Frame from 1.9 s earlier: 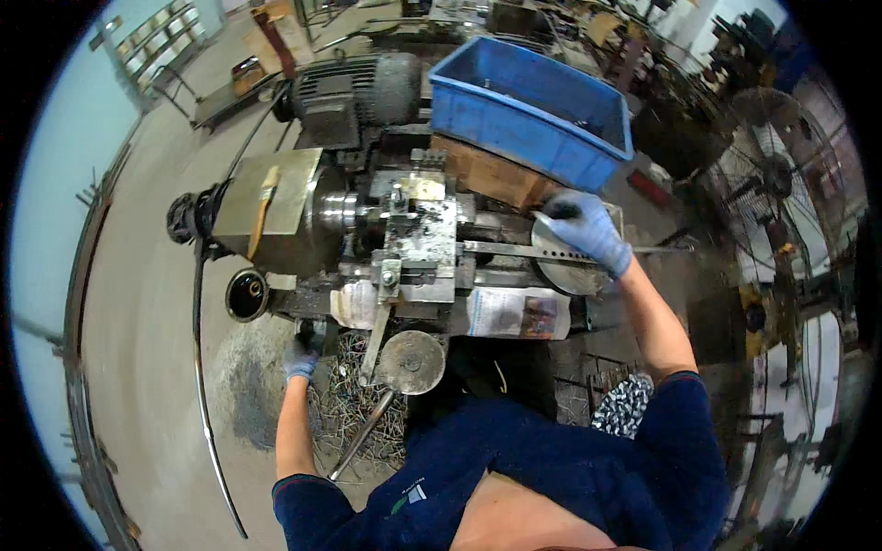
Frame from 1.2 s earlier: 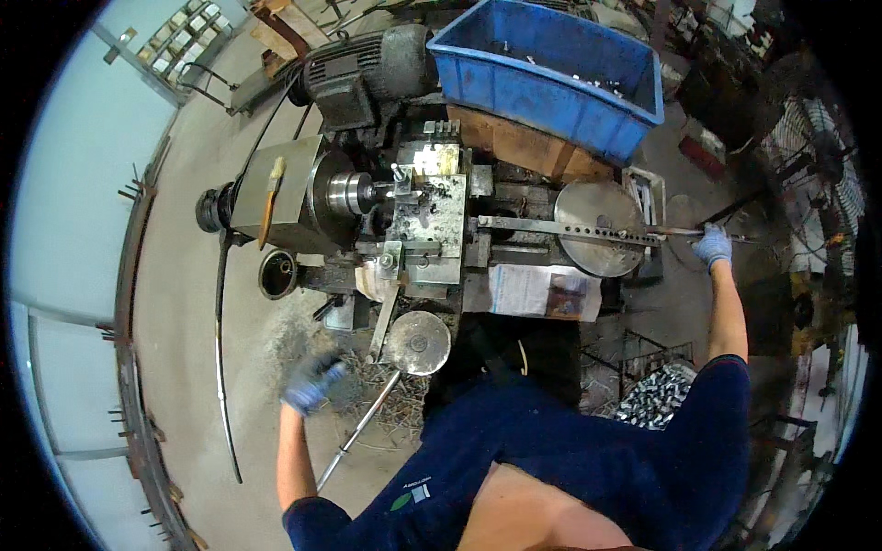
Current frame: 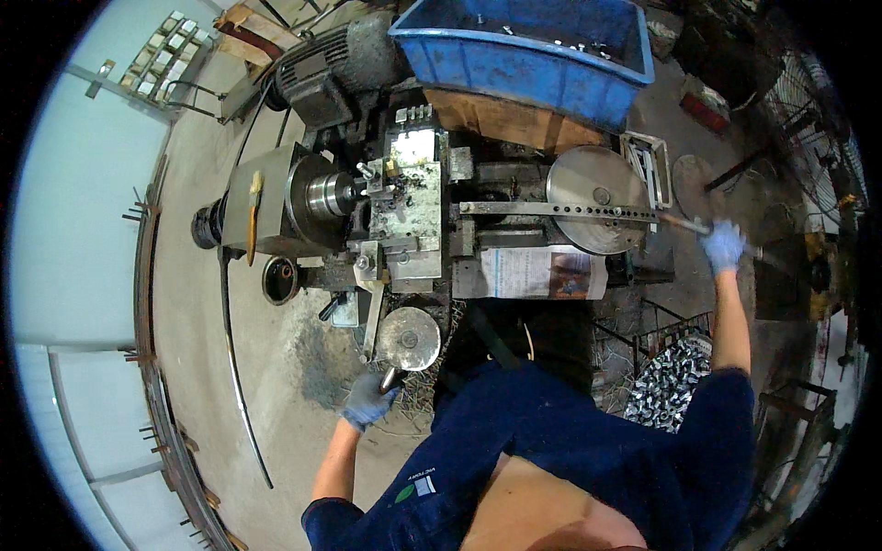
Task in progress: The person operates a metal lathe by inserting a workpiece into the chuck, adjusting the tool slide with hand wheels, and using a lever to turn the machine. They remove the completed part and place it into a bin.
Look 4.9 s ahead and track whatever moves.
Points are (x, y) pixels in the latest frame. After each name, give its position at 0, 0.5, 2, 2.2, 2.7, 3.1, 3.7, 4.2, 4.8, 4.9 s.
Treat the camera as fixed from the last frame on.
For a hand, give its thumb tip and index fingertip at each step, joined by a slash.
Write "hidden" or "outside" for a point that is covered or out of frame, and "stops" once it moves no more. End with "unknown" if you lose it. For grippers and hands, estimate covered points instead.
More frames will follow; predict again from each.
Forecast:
long bent steel clamping lever: (229, 351) (229, 351) (241, 326) (244, 326) (237, 302) (232, 308) (232, 284) (237, 307) (245, 312) (239, 318)
steel feed lever on large disc: (717, 236) (701, 181) stops
chrome cross-slide lever on small disc: (380, 390) (363, 413) stops
small metal workpiece: (361, 191) (361, 191) (351, 183) (346, 186) (475, 16) hidden hidden hidden hidden hidden
left hand: (399, 390)/(393, 385) (337, 328)/(330, 320) (257, 362)/(259, 373) (268, 369)/(264, 376) (263, 343)/(264, 340) (253, 338)/(254, 342) (264, 327)/(263, 330) (254, 340)/(254, 344) (264, 335)/(264, 343) (257, 341)/(258, 349)
right hand: (701, 224)/(716, 225) (654, 235)/(683, 217) (363, 229)/(355, 203) (359, 230)/(348, 203) (447, 40)/(483, 22) (624, 59)/(634, 50) (687, 334)/(695, 342) (685, 322)/(696, 314) (689, 316)/(696, 324) (683, 315)/(686, 313)

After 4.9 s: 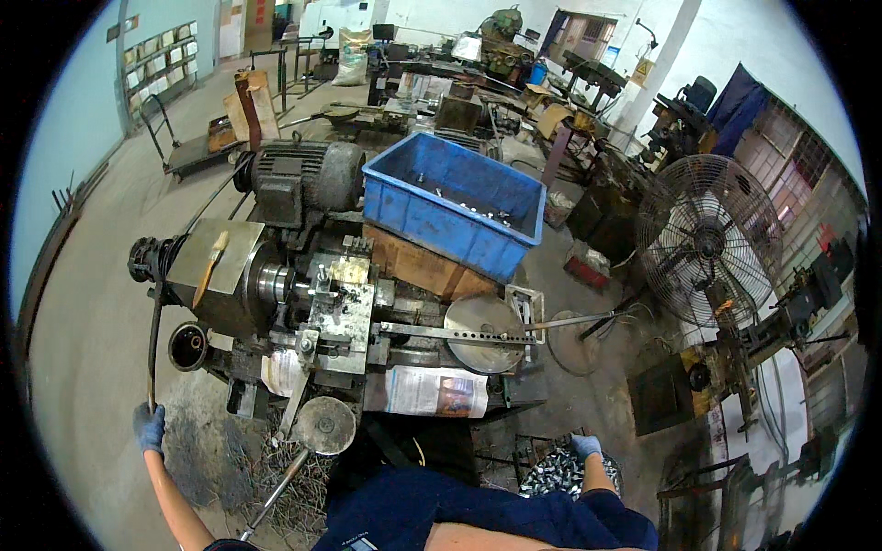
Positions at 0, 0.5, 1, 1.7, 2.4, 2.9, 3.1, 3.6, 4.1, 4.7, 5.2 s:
long bent steel clamping lever: (152, 372) (148, 377) (146, 423) (146, 423) (130, 409) (100, 415) (97, 390) (124, 398) stops
small metal workpiece: hidden (591, 431) (451, 369) (357, 363) (298, 283) (305, 277) (296, 281) (259, 292) stops
left hand: (158, 407)/(156, 415) (156, 415)/(149, 415) (352, 356)/(360, 358) (354, 356)/(356, 363) (164, 438)/(156, 434) (153, 430)/(150, 429) (130, 422)/(128, 417) (129, 425)/(125, 426) (117, 437)/(118, 439) (225, 410)/(215, 404) (209, 419)/(203, 416)
right hand: (570, 440)/(573, 439) (588, 426)/(595, 429) (441, 397)/(443, 379) (357, 412)/(356, 384) (292, 324)/(312, 294) (289, 288)/(304, 280) (282, 300)/(297, 288) (236, 480)/(225, 453) (186, 550)/(177, 532) (344, 427)/(353, 392) (505, 346)/(514, 332)

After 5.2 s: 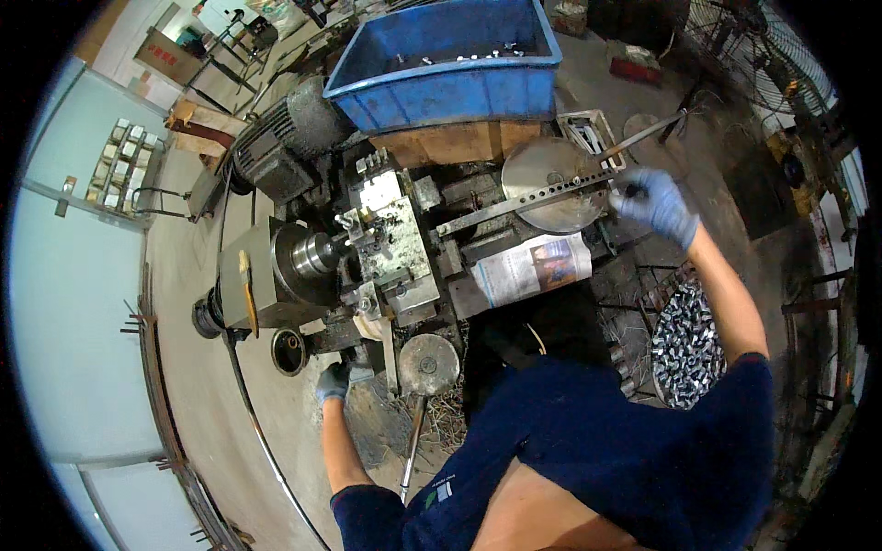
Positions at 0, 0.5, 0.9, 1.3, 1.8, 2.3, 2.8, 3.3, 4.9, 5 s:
long bent steel clamping lever: (262, 438) (262, 438) (262, 438) (262, 438) (262, 438) (262, 438) (262, 438) (262, 438) (244, 422) (243, 420)
steel feed lever on large disc: (641, 135) (649, 143) (689, 215) (690, 250) (683, 209) (654, 143) stops
chrome cross-slide lever on small disc: (412, 448) (412, 448) (414, 425) (413, 423) (412, 426) (409, 452) stops
small metal workpiece: (340, 244) (340, 244) (340, 244) (340, 244) (340, 244) (340, 244) (340, 244) (340, 244) (310, 194) (318, 153)
left hand: (346, 368)/(340, 367) (387, 424)/(381, 413) (432, 420)/(421, 419) (429, 419)/(421, 415) (429, 422)/(423, 416) (372, 390)/(374, 385) (358, 361)/(355, 369) (355, 364)/(352, 365) (295, 426)/(298, 431) (296, 427)/(300, 432)
right hand: (614, 204)/(619, 185) (644, 155)/(652, 133) (674, 217)/(688, 212) (676, 247)/(691, 248) (684, 216)/(692, 205) (634, 177)/(652, 146) (647, 245)/(656, 242) (618, 189)/(628, 181) (331, 223)/(346, 191) (332, 184)/(347, 154)

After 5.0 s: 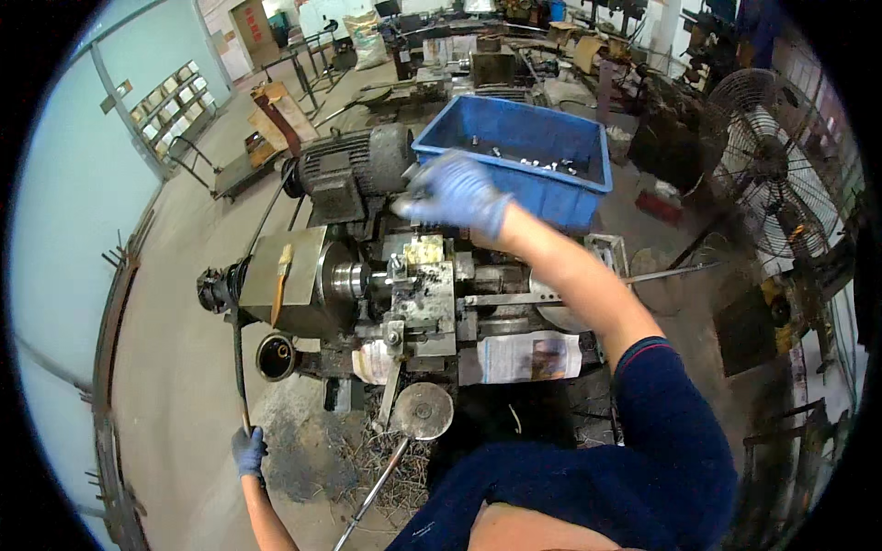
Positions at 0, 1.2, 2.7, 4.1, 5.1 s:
long bent steel clamping lever: (243, 393) (244, 345) (247, 414) (223, 421) (224, 416)
small metal workpiece: hidden hidden (407, 275) (371, 279) (380, 279)
left hand: (256, 427)/(257, 433) (247, 409)/(247, 411) (266, 450)/(261, 448) (227, 440)/(224, 439) (256, 393)/(246, 389)
right hand: (405, 224)/(423, 204) (657, 393)/(665, 397) (419, 302)/(409, 269) (336, 279)/(362, 267) (396, 285)/(406, 261)

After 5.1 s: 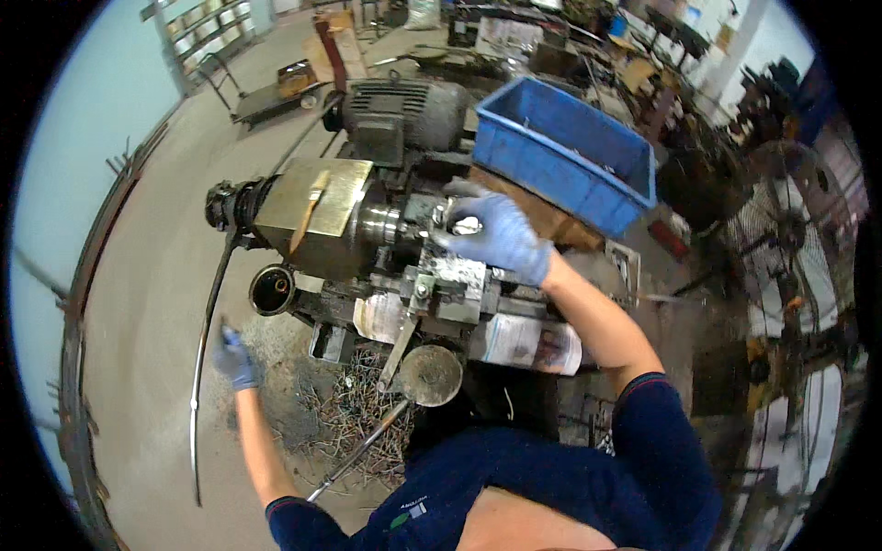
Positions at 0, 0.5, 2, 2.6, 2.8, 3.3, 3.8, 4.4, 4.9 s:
long bent steel clamping lever: (200, 351) (200, 351) (200, 351) (200, 351) (200, 351) (200, 351) (200, 351) (229, 342) (227, 316)
steel feed lever on large disc: (668, 299) (668, 299) (662, 360) (668, 288) stops
chrome cross-slide lever on small disc: (358, 452) (358, 452) (369, 429) (360, 447) stops
left hand: (241, 330)/(231, 323) (312, 342)/(308, 338) (380, 433)/(369, 427) (311, 357)/(299, 346) (318, 340)/(306, 334) (324, 346)/(313, 345) (189, 338)/(187, 344) (238, 374)/(234, 379) (230, 359)/(228, 360)
right hand: (439, 240)/(451, 219) (642, 294)/(649, 293) (650, 357)/(662, 354) (624, 325)/(646, 312) (620, 354)/(633, 350) (633, 321)/(642, 319) (399, 265)/(403, 239) (395, 253)/(412, 229) (585, 152)/(598, 160)

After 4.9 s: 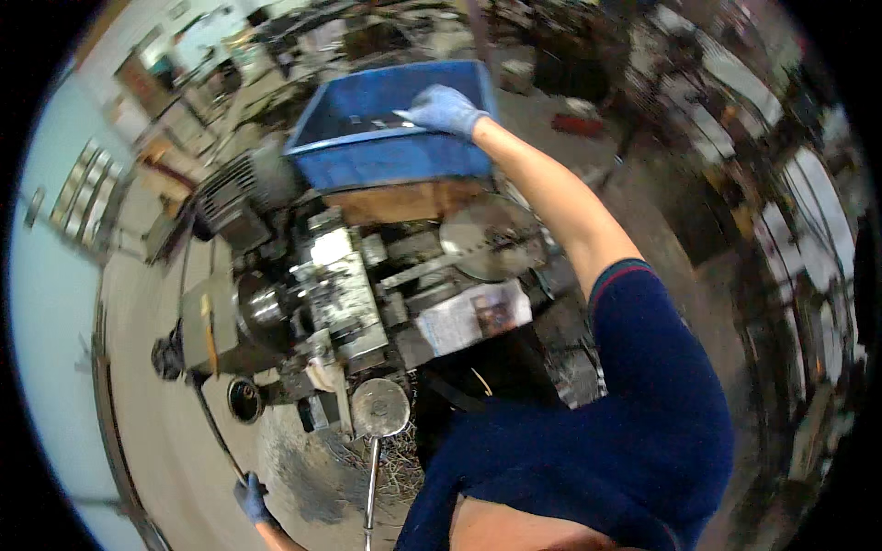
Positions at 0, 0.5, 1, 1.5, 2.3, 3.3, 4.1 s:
long bent steel clamping lever: (223, 448) (206, 418) (207, 422) (205, 436) (247, 493) (247, 493) (219, 484)
small metal workpiece: hidden hidden hidden (635, 318) (387, 317) (303, 285) (318, 279)
left hand: (250, 478)/(251, 479) (248, 472)/(250, 475) (245, 472)/(248, 476) (243, 478)/(244, 482) (359, 331)/(379, 323) (252, 500)/(246, 500) (227, 504)/(228, 507)
right hand: (392, 126)/(418, 120) (640, 258)/(649, 264) (633, 325)/(645, 321) (638, 311)/(649, 311) (406, 385)/(390, 354) (304, 329)/(307, 298) (295, 331)/(305, 298)

